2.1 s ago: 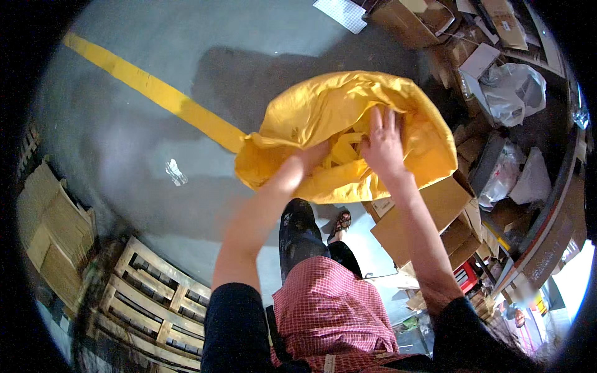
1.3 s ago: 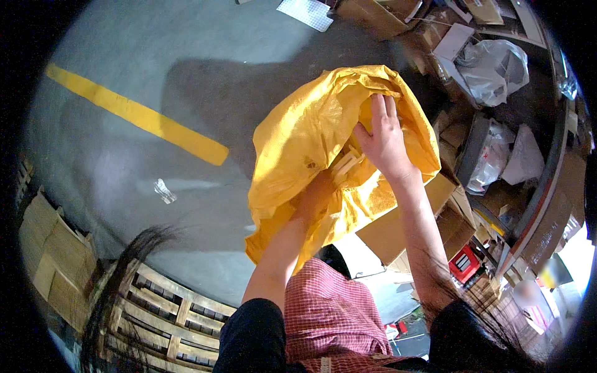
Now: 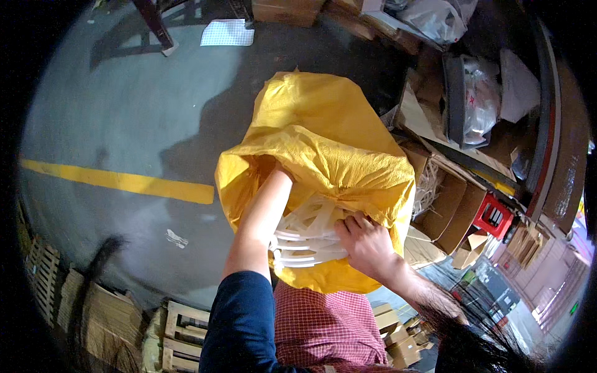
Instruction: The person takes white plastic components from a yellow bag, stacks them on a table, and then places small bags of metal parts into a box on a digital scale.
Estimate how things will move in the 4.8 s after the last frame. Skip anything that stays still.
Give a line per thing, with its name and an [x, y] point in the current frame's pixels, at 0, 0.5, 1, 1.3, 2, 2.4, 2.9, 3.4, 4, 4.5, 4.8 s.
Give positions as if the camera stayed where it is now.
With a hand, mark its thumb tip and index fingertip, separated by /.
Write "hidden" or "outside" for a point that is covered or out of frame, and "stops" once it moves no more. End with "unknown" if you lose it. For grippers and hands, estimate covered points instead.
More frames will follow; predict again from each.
yellow woven bag: [315, 173] [314, 171] [298, 215] stops
stack of white plastic brackets: [308, 235] [304, 269] outside [438, 334] [497, 295] [508, 283] [540, 241] [541, 207] [546, 209] stops
stack of white plastic brackets: hidden hidden [213, 334] outside [551, 244] [557, 209] [545, 187] [548, 203] [558, 219] stops
left hand: [310, 160]/[296, 146] [254, 200]/[248, 188] [204, 372]/[185, 328] outside [557, 245]/[555, 235] [564, 206]/[561, 201] [553, 191]/[550, 180] [556, 209]/[558, 200] [542, 200]/[548, 196] [546, 194]/[546, 193] [549, 195]/[548, 194]
right hand: [348, 244]/[344, 228] [352, 277]/[344, 263] [361, 362]/[361, 356] [422, 333]/[434, 321] [486, 309]/[488, 305] [499, 295]/[499, 291] [536, 249]/[536, 241] [545, 203]/[544, 194] stops

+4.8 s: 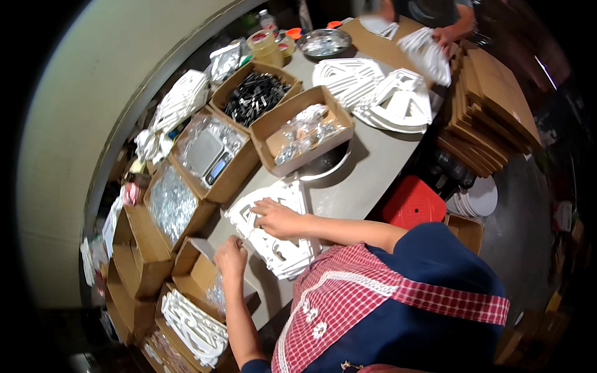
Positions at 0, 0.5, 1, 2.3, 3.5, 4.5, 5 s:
stack of white plastic brackets: [194, 326] [194, 326] [194, 326] [191, 317] [201, 310] [196, 324] [191, 340]
thin plastic tie straps: [239, 240] [247, 229] [205, 279] [143, 318] outside hidden hidden
left hand: [235, 244]/[235, 243] [253, 240]/[249, 234] [197, 289]/[202, 283] [137, 326]/[141, 327] outside [210, 363]/[206, 355] [200, 363]/[201, 341]
right hand: [267, 227]/[260, 224] [275, 221]/[266, 211] [277, 215]/[270, 206] [206, 310]/[195, 285] [223, 295]/[221, 285] [228, 329]/[221, 312] [235, 341]/[213, 315]

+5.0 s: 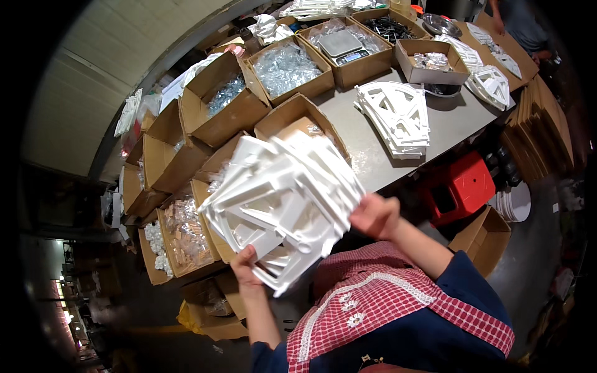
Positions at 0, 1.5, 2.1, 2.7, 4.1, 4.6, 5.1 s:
stack of white plastic brackets: [283, 207] [271, 174] [271, 174] [271, 174] hidden hidden hidden
left hand: [251, 248]/[258, 226] [382, 154]/[361, 143] [384, 210]/[360, 204] [318, 358]/[318, 355] [168, 370]/[168, 367] [135, 328]/[136, 328] [113, 266]/[113, 265]
right hand: [366, 216]/[330, 189] [428, 125]/[425, 134] [406, 144]/[402, 135] [378, 219]/[377, 207] [202, 322]/[204, 321] [143, 272]/[143, 263] [148, 271]/[153, 268]

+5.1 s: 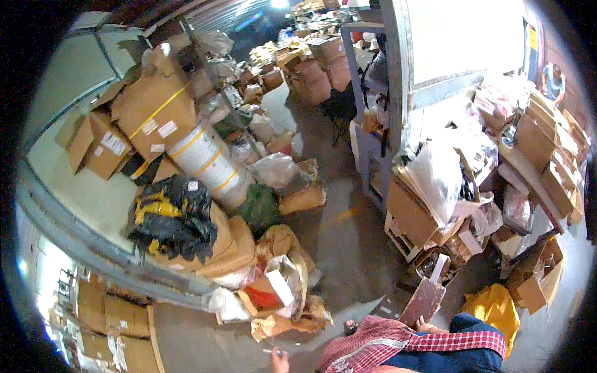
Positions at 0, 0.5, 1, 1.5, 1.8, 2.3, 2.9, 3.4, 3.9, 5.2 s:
dark red wooden stool: [420, 304] hidden hidden hidden [418, 300] [418, 300] [421, 315] [440, 303] [463, 305] hidden
left hand: [285, 352]/[278, 348] [284, 268]/[282, 269] [279, 183]/[278, 185] [275, 202]/[275, 206] [283, 190]/[283, 193] [362, 225]/[361, 225] [412, 317]/[427, 301] [420, 318]/[418, 314] [469, 361]/[467, 358] [552, 267]/[551, 271]
right hand: [413, 326]/[416, 320] [386, 255]/[390, 255] [374, 212]/[376, 215] [367, 214]/[365, 218] [354, 267]/[357, 270] [319, 322]/[320, 321] outside outside outside unknown

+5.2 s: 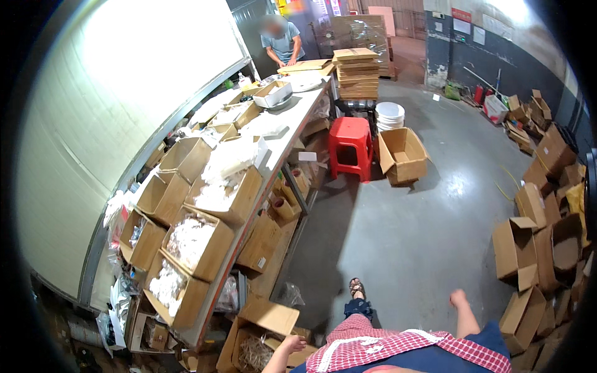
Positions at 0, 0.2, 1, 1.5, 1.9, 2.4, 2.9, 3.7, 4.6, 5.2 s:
stack of white plastic brackets: [263, 127] [263, 127] [263, 127] [260, 129] [271, 124] [275, 122] [275, 125] [270, 118] [269, 122] [272, 132]
white fan-shaped plastic bracket: hidden hidden hidden hidden hidden hidden [291, 124] [294, 108] stops
white fan-shaped plastic bracket: hidden hidden hidden hidden hidden hidden hidden hidden [262, 99] [276, 130]
left hand: [303, 338]/[306, 341] [304, 302]/[303, 304] [265, 146]/[264, 155] [255, 141]/[259, 144] [274, 136]/[270, 143] [278, 130]/[272, 138] [273, 136]/[268, 142] [270, 132]/[264, 138] [265, 135]/[264, 137] [272, 140]/[266, 148]
right hand: [449, 298]/[449, 301] [418, 248]/[417, 247] [329, 124]/[332, 122] [270, 129]/[271, 132] [283, 124]/[284, 129] [287, 125]/[289, 128] [302, 116]/[302, 117] [284, 123]/[283, 122] [275, 109]/[271, 109] [280, 126]/[281, 129]

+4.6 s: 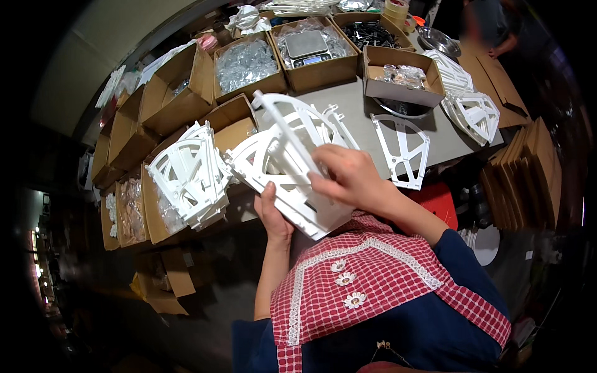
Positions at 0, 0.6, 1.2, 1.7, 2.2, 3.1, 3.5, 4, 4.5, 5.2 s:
stack of white plastic brackets: [289, 177] [296, 181] [300, 172] [294, 167] [253, 200] [241, 184] [203, 217] [234, 212] [263, 194] [282, 187]
white fan-shaped plastic bracket: [294, 145] [337, 149] [319, 154] [383, 113] [340, 134] [326, 146] [326, 146] [326, 146] [326, 146] hidden
white fan-shaped plastic bracket: hidden hidden hidden hidden [268, 190] [373, 155] [337, 152] [306, 158] [316, 157] [335, 123]
white fan-shaped plastic bracket: hidden hidden hidden hidden hidden [246, 178] [205, 210] [239, 207] [269, 188] [303, 171]
left hand: [266, 185]/[276, 173] [292, 181]/[282, 172] [290, 182]/[280, 173] [255, 186]/[269, 173] [207, 236]/[221, 210] [202, 217]/[210, 197] [168, 254]/[174, 232] [194, 245]/[205, 229] [216, 224]/[228, 211] [249, 200]/[250, 186]
right hand: [317, 174]/[318, 158] [361, 139]/[357, 146] [343, 149]/[332, 145] [415, 108]/[399, 113] [361, 129]/[358, 135] [395, 138]/[387, 144] [360, 129]/[353, 136] [318, 143]/[325, 144] [333, 143]/[335, 138] [341, 163]/[333, 160]

